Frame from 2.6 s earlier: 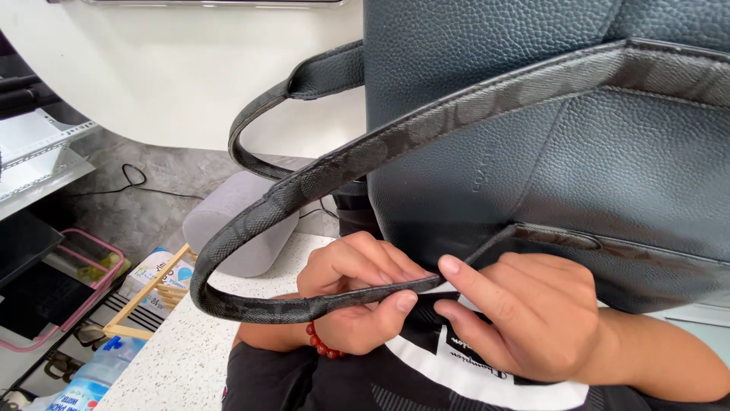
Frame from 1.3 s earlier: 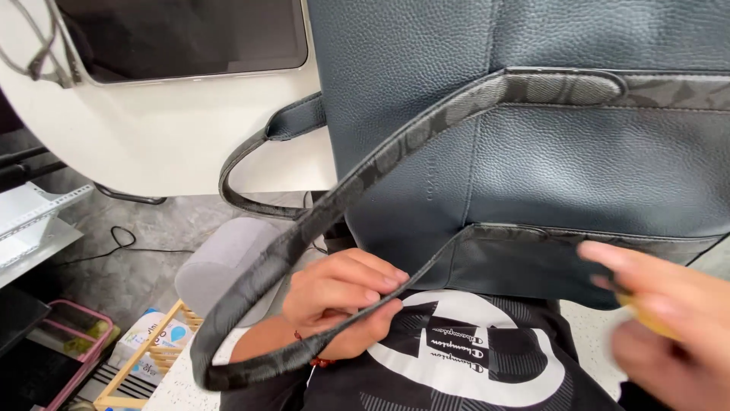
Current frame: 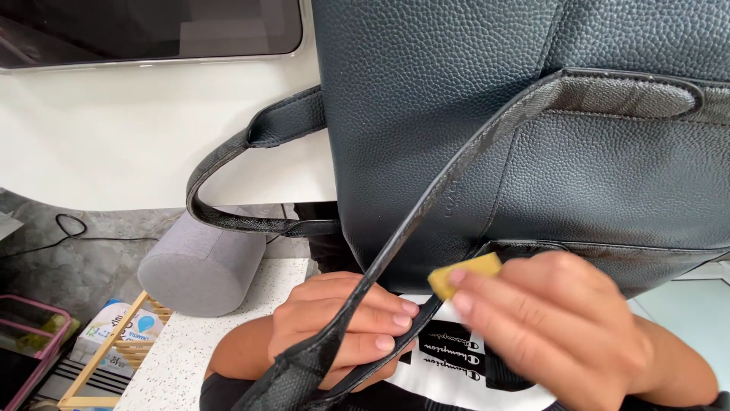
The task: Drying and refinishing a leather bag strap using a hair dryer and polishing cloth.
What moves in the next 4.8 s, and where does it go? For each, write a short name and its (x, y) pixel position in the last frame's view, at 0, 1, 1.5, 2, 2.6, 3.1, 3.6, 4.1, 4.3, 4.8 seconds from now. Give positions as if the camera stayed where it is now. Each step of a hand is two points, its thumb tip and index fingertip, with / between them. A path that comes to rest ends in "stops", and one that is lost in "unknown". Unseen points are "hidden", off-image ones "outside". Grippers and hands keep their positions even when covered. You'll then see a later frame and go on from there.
small yellow polishing pad: (462, 275) (499, 257) (456, 286) (434, 313) (429, 304) (465, 284) (454, 306) (438, 318) (467, 286) (462, 310)
left hand: (413, 343)/(389, 340) (397, 324)/(373, 304) (403, 327)/(373, 304) (397, 325)/(363, 301) (395, 322)/(362, 303) (395, 323)/(364, 302) (407, 338)/(376, 321) (417, 347)/(382, 333) (416, 348)/(381, 334) (417, 358)/(387, 342)
right hand: (479, 320)/(466, 288) (531, 256)/(520, 235) (463, 287)/(456, 260) (467, 306)/(454, 290) (470, 323)/(452, 289) (479, 316)/(472, 288) (481, 340)/(472, 309) (478, 340)/(466, 307) (486, 327)/(475, 299) (480, 343)/(475, 319)

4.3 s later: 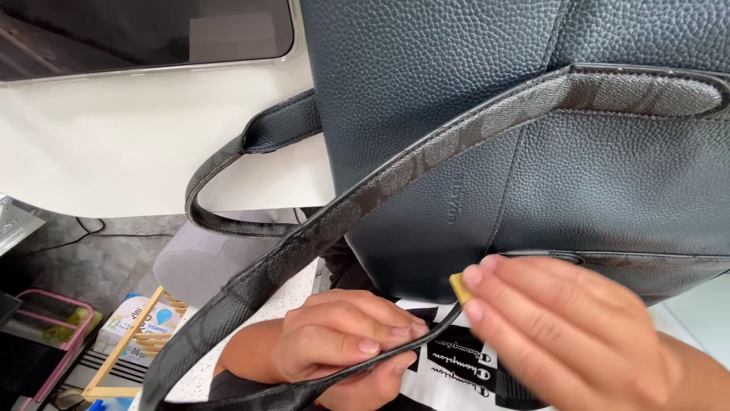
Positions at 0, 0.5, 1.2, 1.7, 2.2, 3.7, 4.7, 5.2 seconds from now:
dark leather tote bag with patterned straps: (511, 158) (501, 157) (499, 156) (508, 156) (510, 158) (507, 162) (500, 158) (493, 155)
small yellow polishing pad: (462, 290) (457, 315) (506, 320) (462, 328) (437, 334) (501, 320) (463, 311) (515, 299)
left hand: (412, 354)/(371, 343) (412, 364)/(377, 351) (408, 357)/(366, 342) (427, 367)/(383, 361) (418, 384)/(395, 369) (404, 381)/(386, 369) (411, 381)/(384, 376) (432, 350)/(395, 345)
right hand: (482, 334)/(470, 305) (476, 350)/(471, 325) (513, 340)/(517, 312) (478, 344)/(483, 310) (493, 370)/(469, 312) (504, 323)/(521, 307) (486, 344)/(482, 334) (528, 305)/(546, 280)

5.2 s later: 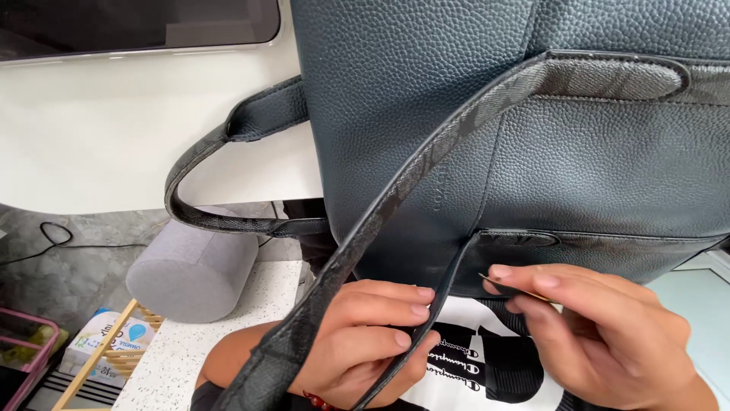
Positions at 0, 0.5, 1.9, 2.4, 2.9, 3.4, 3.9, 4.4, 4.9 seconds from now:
dark leather tote bag with patterned straps: (493, 146) (497, 153) (491, 156) (490, 162) (494, 160) (495, 160) (496, 158) (496, 152) (503, 155)
small yellow polishing pad: (513, 289) (471, 298) (494, 274) (490, 275) (450, 299) (469, 297) (469, 298) (528, 289) (475, 290)
left hand: (433, 340)/(398, 333) (429, 342)/(398, 340) (405, 328)/(374, 308) (411, 307)/(379, 285) (411, 322)/(375, 301) (421, 322)/(381, 309) (433, 333)/(389, 323) (432, 335)/(395, 319) (422, 349)/(394, 334)
right hand: (525, 295)/(544, 268) (487, 302)/(493, 285) (512, 286)/(497, 258) (506, 269)/(495, 245) (479, 310)/(453, 276) (491, 314)/(458, 279) (476, 313)/(458, 281) (531, 285)/(539, 266) (479, 291)/(484, 266)

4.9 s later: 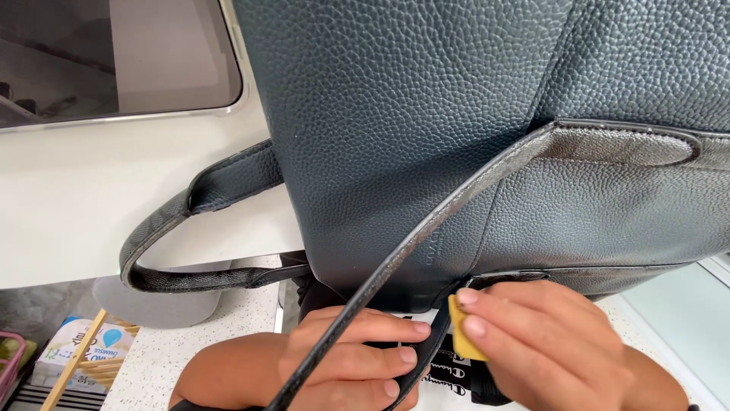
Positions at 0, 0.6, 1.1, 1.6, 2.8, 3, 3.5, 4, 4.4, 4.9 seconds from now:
small yellow polishing pad: (467, 328) (462, 320) (456, 369) (457, 353) (455, 361) (453, 358) (457, 356) (457, 358) (442, 361) (443, 366)
left hand: (415, 390)/(387, 383) (408, 391)/(385, 379) (415, 393)/(390, 382) (406, 385)/(386, 379) (420, 363)/(371, 359) (415, 364)/(367, 357) (418, 362)/(371, 352) (415, 366)/(370, 356) (415, 373)/(368, 360) (418, 371)/(373, 361)
right hand: (470, 325)/(475, 307) (460, 335)/(461, 318) (464, 354)/(454, 340) (467, 357)/(458, 345) (460, 365)/(456, 346) (453, 364)/(451, 345) (462, 365)/(459, 340) (467, 371)/(460, 344) (461, 372)/(452, 345) (467, 376)/(456, 346)

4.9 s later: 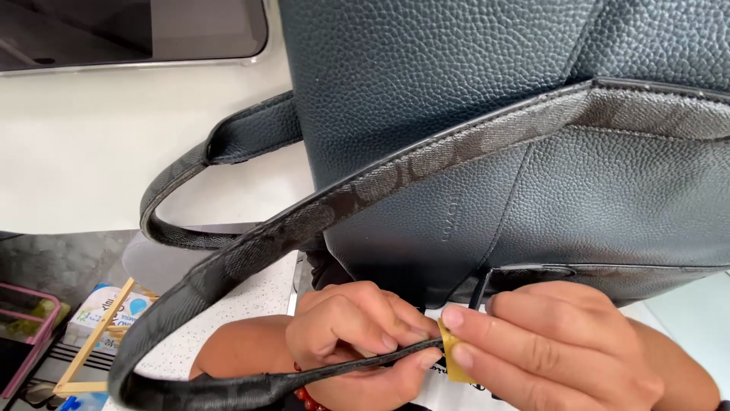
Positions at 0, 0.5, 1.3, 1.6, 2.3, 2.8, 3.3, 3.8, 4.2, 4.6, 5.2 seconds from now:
small yellow polishing pad: (457, 349) (459, 358) (478, 343) (493, 339) (479, 347) (463, 353) (492, 336) (470, 343) (461, 356) (445, 369) (453, 372)
left hand: (430, 354)/(385, 338) (426, 354)/(383, 340) (425, 347)/(384, 333) (422, 347)/(380, 328) (427, 346)/(384, 335) (428, 347)/(387, 338) (420, 347)/(379, 323) (420, 354)/(383, 334) (421, 355)/(383, 338) (424, 357)/(384, 343) (436, 376)/(394, 371)
right hand: (481, 362)/(473, 329) (496, 372)/(474, 335) (491, 366)/(480, 325) (493, 336)/(493, 305) (486, 360)/(474, 320) (488, 364)/(473, 328) (486, 319)/(493, 301) (470, 334)/(467, 313) (456, 356)/(449, 324) (466, 374)/(453, 330) (481, 337)/(465, 326)

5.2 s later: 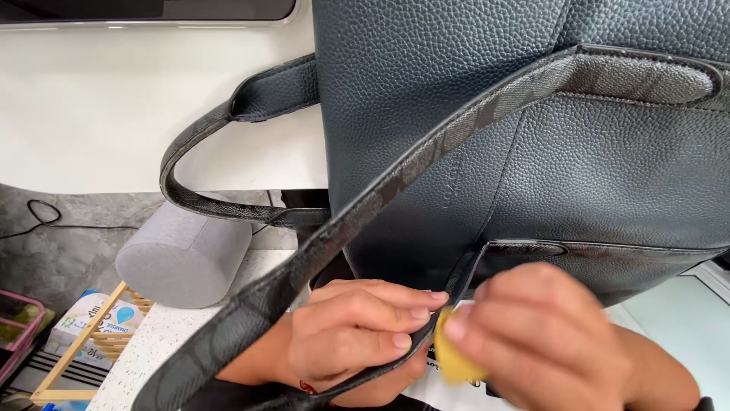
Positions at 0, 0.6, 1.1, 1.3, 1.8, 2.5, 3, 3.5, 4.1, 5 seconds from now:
dark leather tote bag with patterned straps: (513, 143) (511, 140) (505, 142) (509, 140) (505, 148) (505, 151) (502, 150) (504, 153) (498, 151) (505, 152)
small yellow polishing pad: (456, 346) (462, 320) (468, 314) (463, 328) (480, 311) (467, 334) (466, 308) (453, 361) (503, 289) (480, 308)
left hand: (440, 349)/(401, 336) (436, 352)/(409, 339) (439, 349)/(413, 341) (443, 342)/(416, 337) (424, 345)/(413, 339) (418, 349)/(415, 346) (423, 351)/(415, 344) (418, 350)/(412, 346) (437, 334)/(398, 339) (414, 320)/(386, 304)
right hand: (482, 317)/(468, 299) (483, 312)/(470, 285) (479, 313)/(471, 291) (475, 310)/(468, 291) (484, 309)/(482, 284) (472, 321)/(466, 298) (475, 318)/(464, 295) (481, 326)/(473, 301) (493, 285)/(496, 269) (491, 309)/(473, 275)

